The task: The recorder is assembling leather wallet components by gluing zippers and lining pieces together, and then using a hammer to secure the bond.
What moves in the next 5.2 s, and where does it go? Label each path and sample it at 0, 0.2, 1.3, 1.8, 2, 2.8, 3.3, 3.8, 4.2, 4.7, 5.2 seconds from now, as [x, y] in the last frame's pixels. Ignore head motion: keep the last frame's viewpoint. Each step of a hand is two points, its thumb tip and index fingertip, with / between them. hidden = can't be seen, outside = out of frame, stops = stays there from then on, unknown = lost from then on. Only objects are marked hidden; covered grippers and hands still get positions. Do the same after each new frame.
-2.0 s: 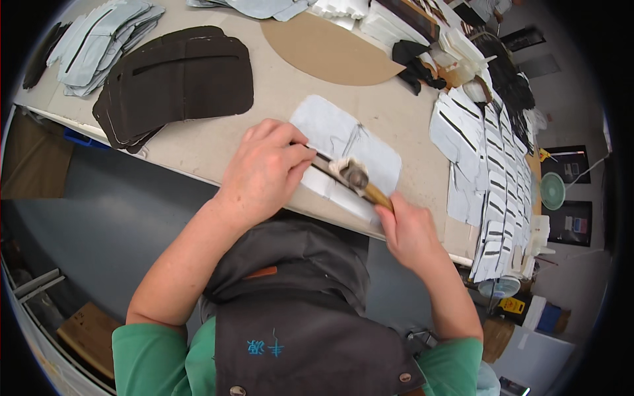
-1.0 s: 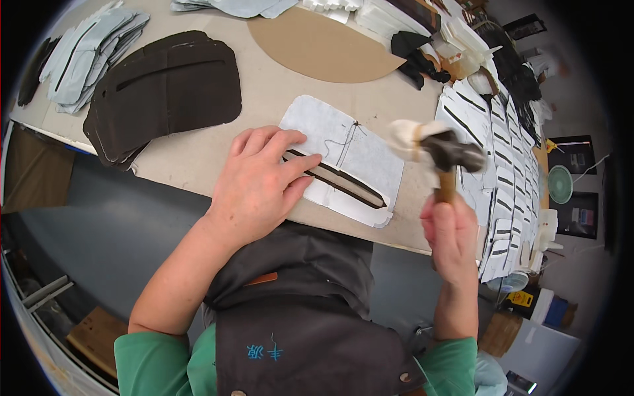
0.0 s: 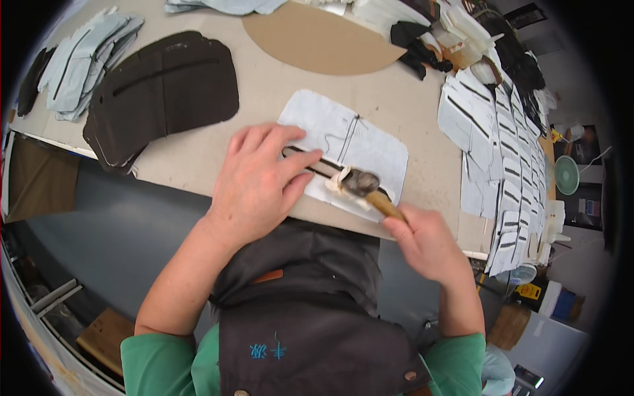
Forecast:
wooden-handled hammer with cloth-wrapped head: [381, 203] [444, 160] [434, 169] [434, 169] [434, 169] [434, 169] [434, 169] [434, 169] [441, 165] [429, 193] outside
slotted dark leather panel with pale backing: [344, 153] [344, 156] [340, 154] [339, 152] [340, 153] [328, 150] [322, 152] [341, 155] [344, 156] [348, 156] [340, 176]
left hand: [299, 175]/[315, 152] [304, 176]/[317, 157] [325, 163]/[328, 159] [323, 163]/[324, 162] [324, 162]/[324, 162] [314, 160]/[306, 156] [300, 157]/[290, 139] [298, 158]/[299, 150] [294, 163]/[302, 151] [306, 167]/[312, 156] [292, 208]/[300, 187]
right hand: [384, 221]/[398, 228] [436, 173]/[441, 175] [348, 168]/[352, 163] [342, 166]/[348, 165] [348, 164]/[350, 161] [329, 156]/[330, 148] [315, 167]/[323, 145] [442, 169]/[460, 157] [446, 188]/[443, 190] [436, 202]/[432, 217] [379, 236]/[375, 198]

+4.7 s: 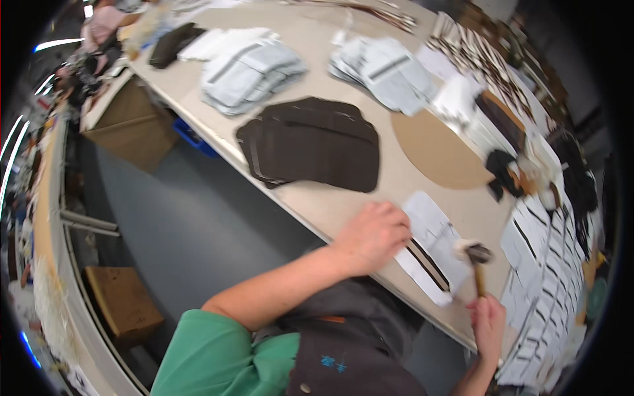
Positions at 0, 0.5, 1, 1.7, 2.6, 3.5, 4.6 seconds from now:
wooden-handled hammer with cloth-wrapped head: [479, 282] [492, 300] stops
slotted dark leather panel with pale backing: [431, 247] [422, 264] [422, 254] [416, 253] [414, 258] [432, 224] [417, 223]
left hand: [400, 246]/[407, 239] [380, 271]/[393, 258] [413, 215]/[407, 215] [403, 216]/[400, 219] [401, 223]/[399, 219] [392, 272]/[414, 273] [405, 274]/[411, 269]
right hand: [478, 300]/[471, 312] [428, 315]/[438, 285] [468, 256]/[466, 245] [462, 252]/[458, 245] [453, 261]/[452, 249] [444, 274]/[446, 263] [423, 270]/[430, 268]

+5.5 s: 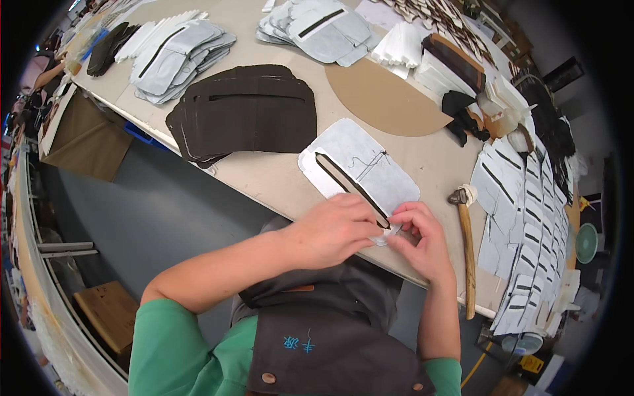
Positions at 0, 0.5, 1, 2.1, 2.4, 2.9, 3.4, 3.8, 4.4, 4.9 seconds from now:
slotted dark leather panel with pale backing: [359, 176] [378, 226] [382, 200] [254, 107] stops
pale-backed leather panel with black strip and loose thread: [494, 183] [494, 183] [494, 183] [494, 183] [494, 183] [497, 190] [396, 214] [366, 220] [373, 219] [376, 227]
pale-backed leather panel with black strip: hidden hidden hidden hidden hidden hidden [424, 202] [387, 189] [400, 178] [449, 143]
left hand: [365, 251]/[378, 236] [312, 207]/[316, 194] [325, 155]/[336, 155] [263, 157]/[304, 133] [257, 134]/[280, 123] [357, 205]/[371, 191] [350, 161]/[357, 147] [315, 198]/[333, 153] [338, 241]/[362, 234] [363, 258]/[376, 240]
right hand: [388, 240]/[396, 224] [429, 230]/[434, 224] [436, 184]/[434, 184] [440, 218]/[447, 207] [485, 276]/[501, 260] [478, 202]/[481, 187] [383, 233]/[384, 206] [376, 197]/[382, 194] [425, 155]/[426, 160] [385, 206]/[395, 187]

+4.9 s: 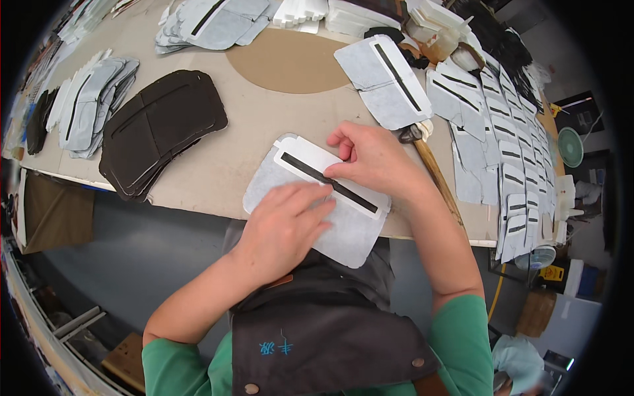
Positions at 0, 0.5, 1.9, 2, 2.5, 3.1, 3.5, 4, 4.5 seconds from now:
pale-backed leather panel with black strip and loose thread: [317, 201] [321, 201] [320, 189] [320, 188] [323, 191] [334, 206] [338, 217] [323, 215] [324, 214]
left hand: [324, 234]/[331, 211] [323, 216]/[334, 196] [351, 213]/[351, 204] [348, 210]/[352, 204] [343, 207]/[349, 200] [355, 199]/[356, 195] [281, 208]/[298, 184] [279, 206]/[303, 202] [273, 193]/[272, 202]
right hand: [331, 171]/[337, 147] [333, 166]/[333, 167] [379, 203]/[371, 206] [377, 201]/[370, 203] [378, 210]/[374, 211] [367, 212]/[362, 176] [337, 215]/[338, 194] [317, 214]/[320, 209] [312, 206]/[317, 199]

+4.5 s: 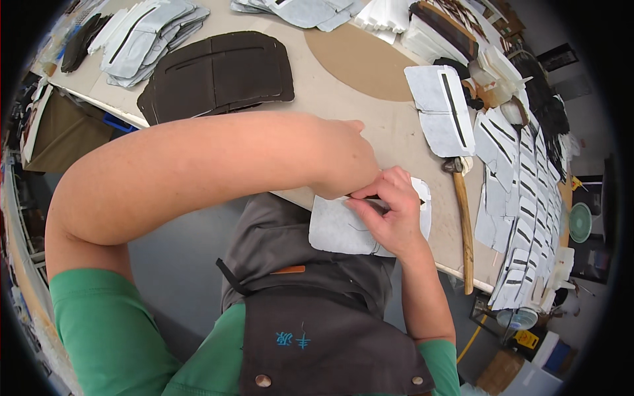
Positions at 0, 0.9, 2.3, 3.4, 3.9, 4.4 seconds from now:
pale-backed leather panel with black strip and loose thread: [369, 213] [347, 192] stops
left hand: [317, 179]/[313, 187] [320, 172]/[338, 146] [325, 183]/[346, 172] [337, 196]/[360, 182] [330, 193]/[356, 181] [325, 192]/[355, 182]
right hand: [349, 204]/[358, 197] [344, 164]/[348, 162] [370, 192]/[361, 180] [380, 205]/[371, 188] [405, 220]/[398, 201] [400, 223]/[396, 205]

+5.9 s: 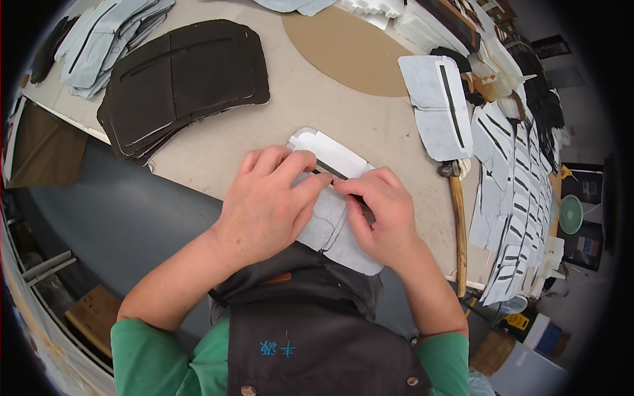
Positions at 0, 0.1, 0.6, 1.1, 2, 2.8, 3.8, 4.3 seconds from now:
pale-backed leather panel with black strip and loose thread: [339, 201] [338, 200] [337, 201] [343, 203] [363, 185] [356, 181] [351, 188] [340, 189]
left hand: [306, 197]/[325, 177] [304, 198]/[322, 176] [305, 200]/[322, 174] [307, 211]/[320, 190] [300, 194]/[306, 188] [310, 213]/[314, 186] [313, 226]/[322, 212] [323, 238]/[337, 225]
right hand: [353, 196]/[342, 185] [352, 197]/[342, 188] [359, 203]/[352, 196] [375, 195]/[370, 179] [389, 271]/[387, 271] [329, 219]/[328, 204] [359, 235]/[366, 216] [347, 214]/[348, 213]

